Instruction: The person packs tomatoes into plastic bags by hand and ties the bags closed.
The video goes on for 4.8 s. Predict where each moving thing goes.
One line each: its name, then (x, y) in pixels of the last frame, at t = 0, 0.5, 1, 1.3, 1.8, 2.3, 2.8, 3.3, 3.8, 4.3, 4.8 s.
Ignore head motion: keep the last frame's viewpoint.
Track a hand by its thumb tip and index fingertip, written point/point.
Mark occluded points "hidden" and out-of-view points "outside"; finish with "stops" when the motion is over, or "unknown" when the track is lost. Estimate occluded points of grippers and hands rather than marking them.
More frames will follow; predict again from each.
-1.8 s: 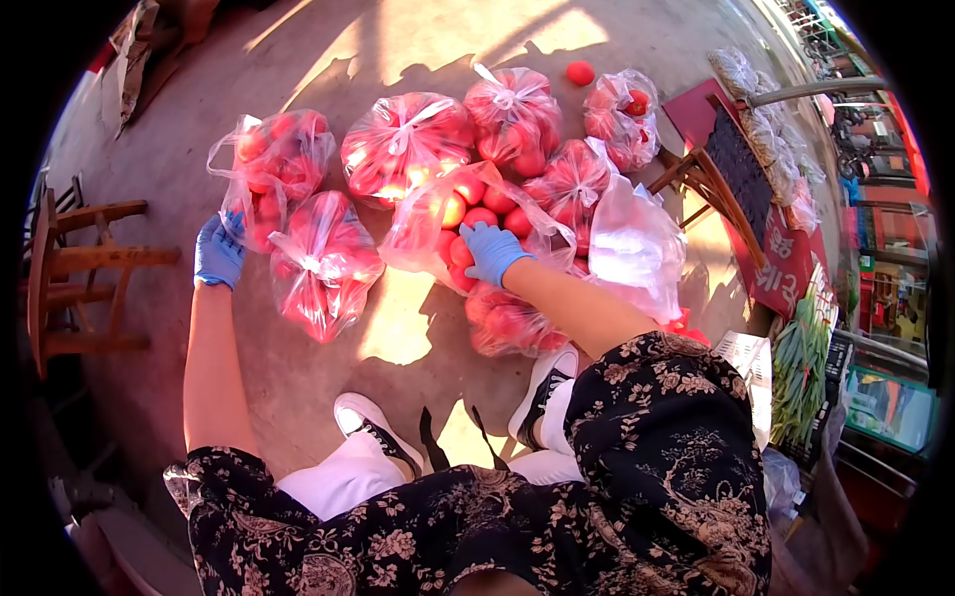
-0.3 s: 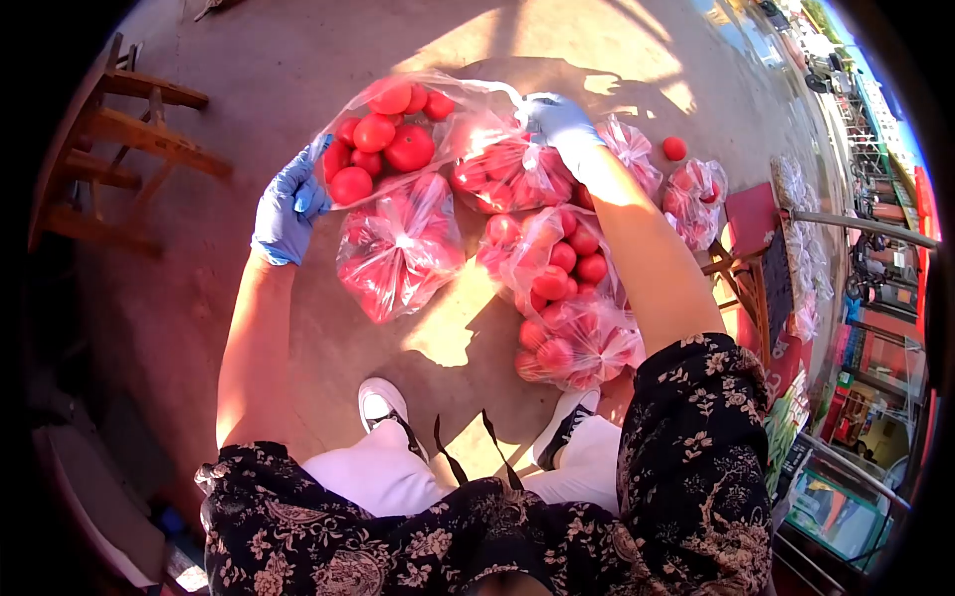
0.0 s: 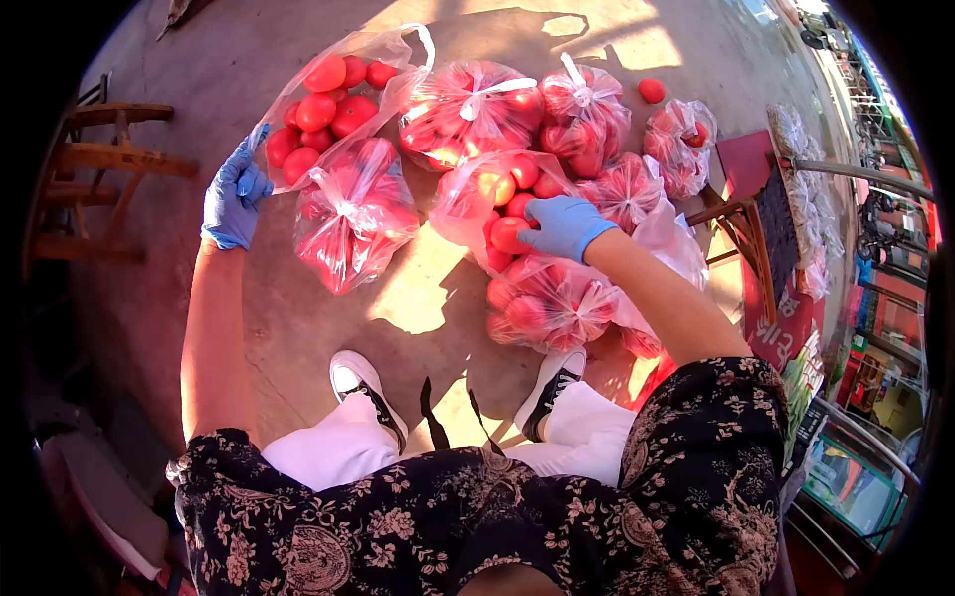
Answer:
clear plastic bag of tomatoes: (331, 113) (328, 104) (313, 105) (316, 108) (317, 106) (328, 110) (320, 120) (328, 106) (320, 115) stops
red tomato: (510, 234) (499, 90) (342, 99) (301, 93) hidden hidden hidden hidden hidden hidden hidden
left hand: (249, 147)/(269, 129) (236, 149)/(256, 127) (215, 154)/(236, 130) (208, 152)/(229, 128) (266, 85)/(282, 74) (297, 112)/(305, 110) (242, 135)/(253, 126) (304, 126)/(310, 108) (279, 111)/(274, 104) (564, 138)/(561, 118) (618, 237)/(615, 223)
right hand: (519, 232)/(529, 208) (494, 115)/(507, 87) (338, 97)/(361, 95) (390, 56)/(417, 7) (319, 76)/(313, 87) (331, 96)/(336, 99) (350, 80)/(346, 94) (288, 104)/(298, 119) (352, 89)/(353, 101) (661, 234)/(663, 225) (663, 271)/(679, 260)

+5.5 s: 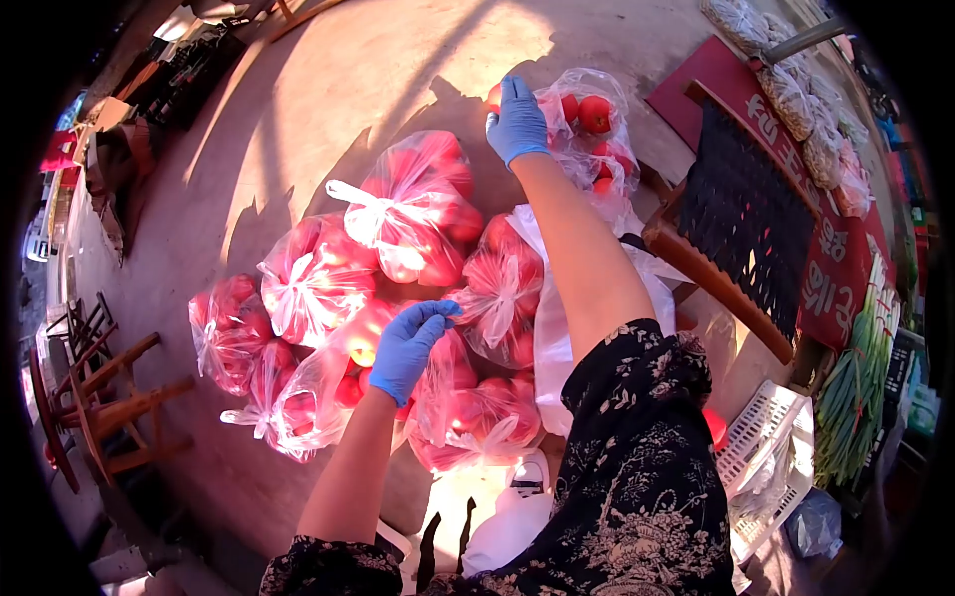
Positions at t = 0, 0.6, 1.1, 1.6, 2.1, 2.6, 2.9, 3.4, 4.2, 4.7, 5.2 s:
clear plastic bag of tomatoes: (366, 358) (366, 358) (366, 358) (366, 358) (366, 358) (366, 358) (366, 358) (366, 358) (383, 368) (376, 359) (376, 359)
red tomato: (498, 100) (502, 112) (426, 274) (437, 285) (449, 368) (466, 445) (361, 428) (380, 400) (385, 406) hidden hidden
red tomato: hidden hidden hidden (538, 129) (512, 228) (458, 383) (456, 362) (401, 362) (425, 361) (425, 361) hidden
left hand: (439, 318)/(451, 307) (405, 299)/(416, 290) (398, 241)/(427, 238) (406, 259)/(443, 240) (420, 324)/(456, 291) (424, 409)/(446, 371) (318, 408)/(355, 389) (377, 391)/(369, 375) (312, 372)/(312, 354) (388, 391)/(402, 375) (452, 338)/(472, 319)
right hand: (494, 113)/(509, 78) (501, 112)/(500, 97) (481, 155)/(467, 172) (517, 133)/(539, 115) (558, 215)/(509, 202) (433, 431)/(437, 374) (440, 397)/(399, 383) (385, 398)/(401, 356) (414, 359)/(401, 326) (436, 337)/(423, 313) (554, 194)/(593, 136)

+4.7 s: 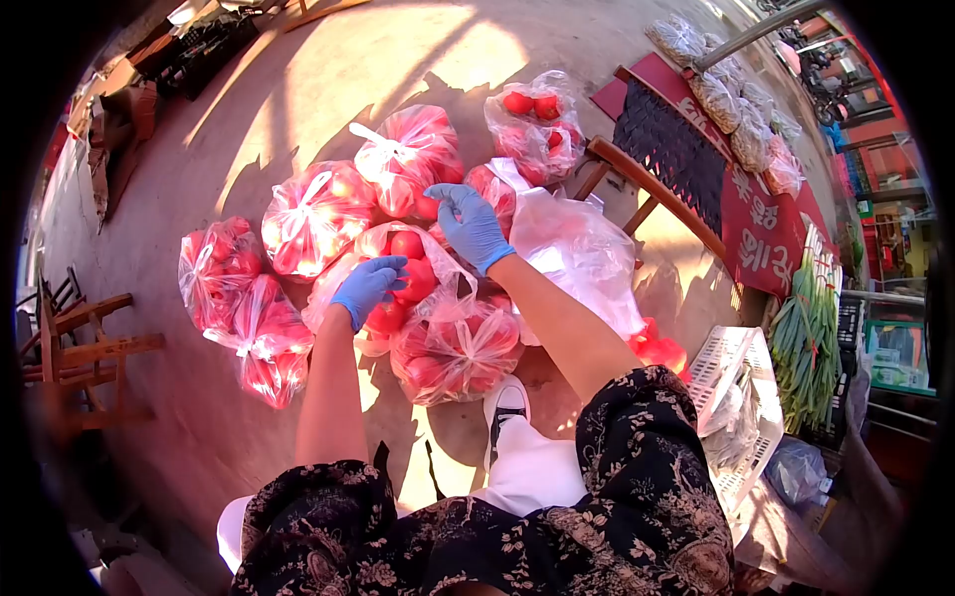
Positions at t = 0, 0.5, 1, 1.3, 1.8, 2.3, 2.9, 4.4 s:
red tomato: hidden (513, 135) (513, 135) (496, 138) (486, 152) (516, 142) (333, 230) (360, 214)
left hand: (394, 268)/(405, 261) (459, 207)/(472, 201) (456, 212)/(465, 207) (458, 209)/(468, 204) (458, 199)/(469, 196) (461, 196)/(459, 185) (313, 194)/(324, 178) (304, 247)/(294, 224)
right hand: (445, 208)/(437, 190) (523, 145)/(552, 105) (518, 130)/(535, 126) (487, 148)/(514, 126) (481, 142)/(505, 145) (504, 156)/(527, 116) (336, 185)/(329, 184) (367, 231)/(354, 210)

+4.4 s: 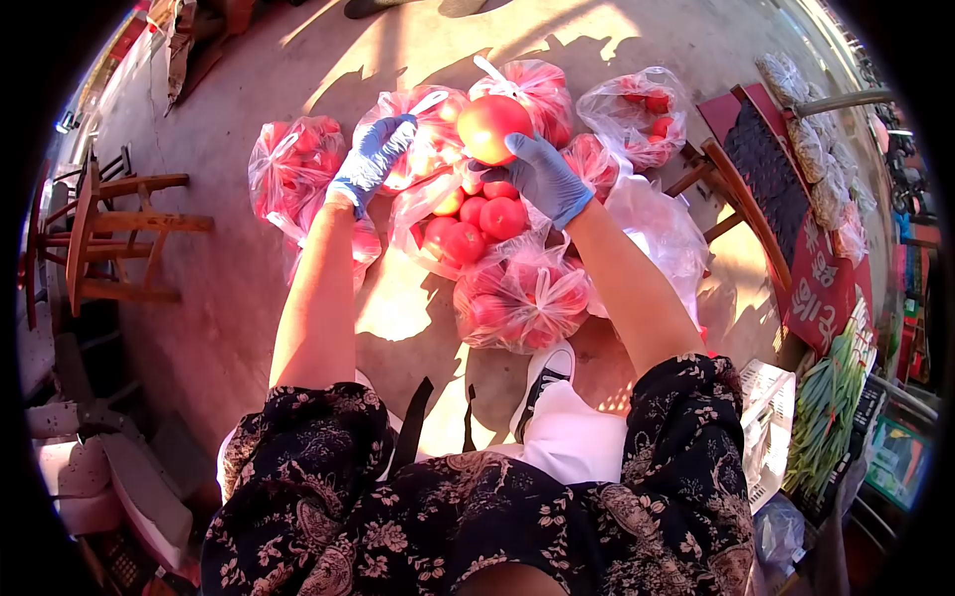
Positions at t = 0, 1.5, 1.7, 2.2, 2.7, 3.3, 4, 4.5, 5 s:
clear plastic bag of tomatoes: (463, 221) (459, 214) (463, 211) (475, 210) (488, 207) (472, 207) (451, 200) (448, 200) (456, 208)
red tomato: (494, 130) (472, 176) (481, 161) (508, 184) hidden hidden hidden hidden hidden
left hand: (421, 146)/(409, 124) (405, 144)/(422, 148) (396, 139)/(414, 145) (420, 142)/(435, 147) (424, 139)/(441, 142) (397, 131)/(415, 138) (374, 184)/(402, 160) (478, 195)/(483, 205) (396, 198)/(404, 201)
right hand: (504, 144)/(486, 125) (459, 179)/(487, 167) (476, 159)/(480, 160) (520, 160)/(498, 181) (447, 207)/(475, 192) (554, 184)/(540, 197) (512, 158)/(490, 147) (455, 218)/(448, 222) (521, 166)/(519, 173)

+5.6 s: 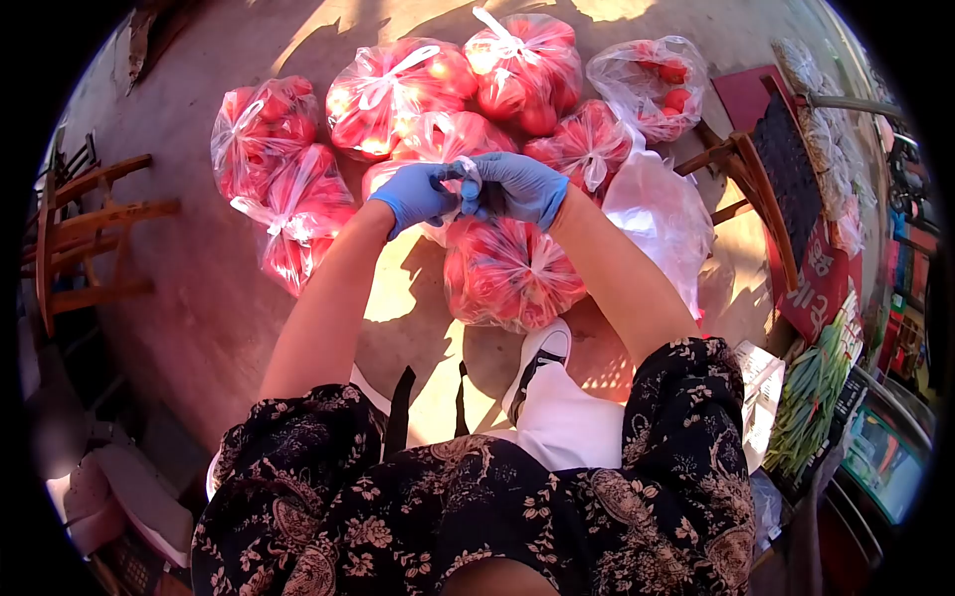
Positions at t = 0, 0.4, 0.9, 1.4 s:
left hand: (455, 198)/(464, 174) (458, 201)/(465, 181) (383, 150)/(385, 149) (455, 165)/(443, 160)
right hand: (466, 163)/(443, 172) (467, 164)/(461, 185) (504, 155)/(500, 158) (500, 147)/(512, 145)

